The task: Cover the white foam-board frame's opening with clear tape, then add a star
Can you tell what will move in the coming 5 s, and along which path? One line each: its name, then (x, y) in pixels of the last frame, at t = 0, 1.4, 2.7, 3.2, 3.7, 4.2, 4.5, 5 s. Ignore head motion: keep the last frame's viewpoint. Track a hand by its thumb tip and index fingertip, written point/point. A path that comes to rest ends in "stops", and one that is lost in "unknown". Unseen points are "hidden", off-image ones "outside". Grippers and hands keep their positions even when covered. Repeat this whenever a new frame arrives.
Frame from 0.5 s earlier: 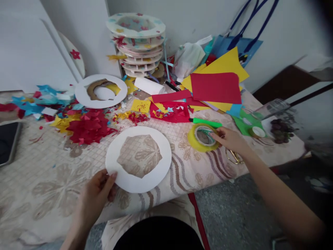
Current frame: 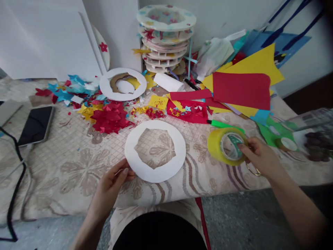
yellowish roll of clear tape: (228, 146) (212, 178) hidden (212, 163) (208, 162) (207, 161) stops
left hand: (129, 168)/(129, 159) (182, 190)/(177, 196) (119, 173)/(112, 182) (127, 171)/(121, 178) stops
right hand: (236, 144)/(243, 147) (224, 182)/(225, 164) unknown

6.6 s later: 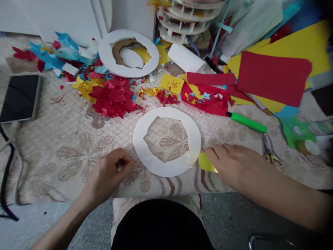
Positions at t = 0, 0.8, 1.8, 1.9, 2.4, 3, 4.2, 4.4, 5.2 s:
yellowish roll of clear tape: (208, 162) (208, 163) (206, 162) (206, 162) (208, 162) (228, 161) (251, 168) (252, 164) (251, 159)
gold-handled scissors: (270, 154) (270, 154) (270, 154) (270, 154) (270, 154) (270, 154) (270, 154) (272, 159) (219, 212)
left hand: (132, 162)/(129, 168) (133, 163)/(128, 168) (171, 183)/(163, 157) (161, 182)/(152, 157) (198, 172)/(206, 147) (211, 172)/(206, 156) (238, 178)/(236, 159) (237, 172)/(234, 160) (244, 161)/(227, 153)
right hand: (221, 159)/(214, 163) (221, 159)/(214, 163) (219, 158)/(212, 161) (219, 158)/(212, 161) (220, 161)/(208, 155) (259, 166)/(250, 152) (261, 179)/(253, 149) (276, 162)/(279, 160) (221, 226)/(205, 218)

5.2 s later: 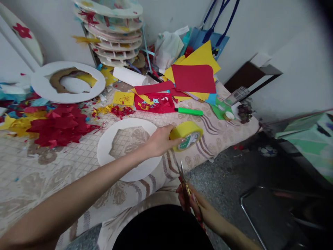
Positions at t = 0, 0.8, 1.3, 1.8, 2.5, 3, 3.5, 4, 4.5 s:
white foam-board ring frame: (130, 147) (130, 147) (130, 147) (130, 147) (130, 147) (129, 147) (103, 138) (102, 135) (105, 137)
yellowish roll of clear tape: (186, 136) (184, 135) (183, 133) (188, 130) (185, 130) stops
gold-handled scissors: (185, 186) (173, 178) (172, 174) (173, 173) (174, 174) (173, 174) (172, 151) (160, 161) (160, 161)
left hand: (184, 140)/(174, 139) (182, 136)/(173, 136) (182, 133)/(171, 135) (185, 121)/(179, 131) (95, 143)/(92, 137) (106, 145)/(104, 148) (68, 143)/(70, 151) (67, 155)/(72, 153) (74, 159)/(78, 159)
right hand: (185, 194)/(179, 197) (174, 172)/(167, 183) (170, 166)/(167, 178) (171, 164)/(167, 179) (173, 166)/(169, 180) (173, 167)/(169, 181) (177, 157)/(175, 150) (146, 151)/(154, 125) (149, 139)/(149, 130)

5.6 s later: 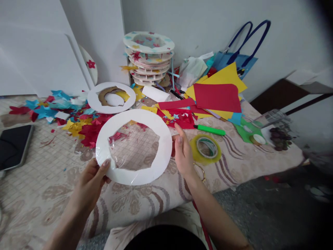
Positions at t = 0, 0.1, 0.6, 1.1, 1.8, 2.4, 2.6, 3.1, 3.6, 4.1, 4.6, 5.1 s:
white foam-board ring frame: (134, 147) (136, 147) (165, 128) (167, 127) (160, 134) (158, 136) (160, 132) (161, 133) (162, 132) (161, 133) (149, 135) (143, 152)
left hand: (112, 160)/(111, 160) (114, 159)/(113, 160) (106, 164)/(109, 153) (159, 170)/(138, 154) (149, 167)/(127, 154) (136, 156)/(120, 142) (137, 156)/(140, 148) (129, 150)/(127, 141) (131, 157)/(138, 167) (149, 162)/(149, 160) (140, 162)/(136, 163) (138, 182)/(142, 187)
right hand: (177, 138)/(173, 127) (175, 137)/(170, 127) (189, 135)/(185, 140) (189, 143)/(184, 142) (180, 150)/(176, 147) (180, 152)/(175, 156) (180, 152)/(176, 157) (182, 152)/(178, 159) (182, 152)/(178, 157) (180, 150)/(177, 157) (172, 155)/(169, 153) (173, 166)/(166, 167)

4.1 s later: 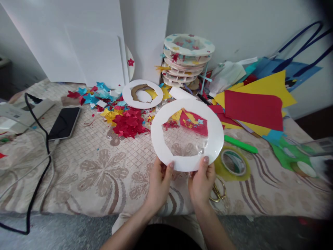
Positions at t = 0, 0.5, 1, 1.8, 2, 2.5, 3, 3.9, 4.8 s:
white foam-board ring frame: (187, 135) (175, 135) (167, 150) (167, 158) stops
yellowish roll of clear tape: (232, 163) (232, 163) (232, 163) (236, 162) (235, 165) (225, 168) (222, 169) (222, 175) (223, 182)
left hand: (171, 161)/(170, 159) (163, 159)/(158, 158) (159, 177)/(160, 183) (209, 217)/(205, 219) (221, 188)/(221, 190) (208, 179)/(210, 183) (214, 187)/(212, 192) (205, 191)/(204, 198) (201, 196)/(191, 198)
right hand: (206, 157)/(199, 163) (196, 160)/(191, 157) (196, 171)/(186, 171) (244, 163)/(246, 159) (248, 167)/(248, 158) (233, 170)/(234, 166) (231, 170)/(232, 164) (233, 174)/(237, 164) (234, 179)/(239, 168)

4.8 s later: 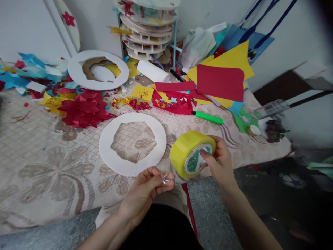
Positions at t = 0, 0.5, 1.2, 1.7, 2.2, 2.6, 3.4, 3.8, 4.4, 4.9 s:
yellowish roll of clear tape: (193, 154) (193, 155) (197, 158) (204, 157) (207, 155) (208, 145) (200, 144) (203, 145) (198, 157) (193, 167)
left hand: (169, 173)/(161, 177) (165, 171)/(163, 178) (166, 178)/(166, 173) (158, 178)/(159, 174) (154, 179)/(156, 173) (149, 163)/(152, 159) (143, 163)/(144, 162) (131, 161)/(145, 163) (136, 182)/(133, 181) (134, 195)/(129, 198)
right hand: (200, 150)/(205, 139) (201, 151)/(207, 140) (206, 156)/(207, 138) (214, 156)/(213, 139) (217, 154)/(214, 137) (219, 144)/(217, 129) (206, 142)/(206, 126) (207, 141)/(207, 128) (205, 153)/(201, 138) (204, 161)/(195, 148)

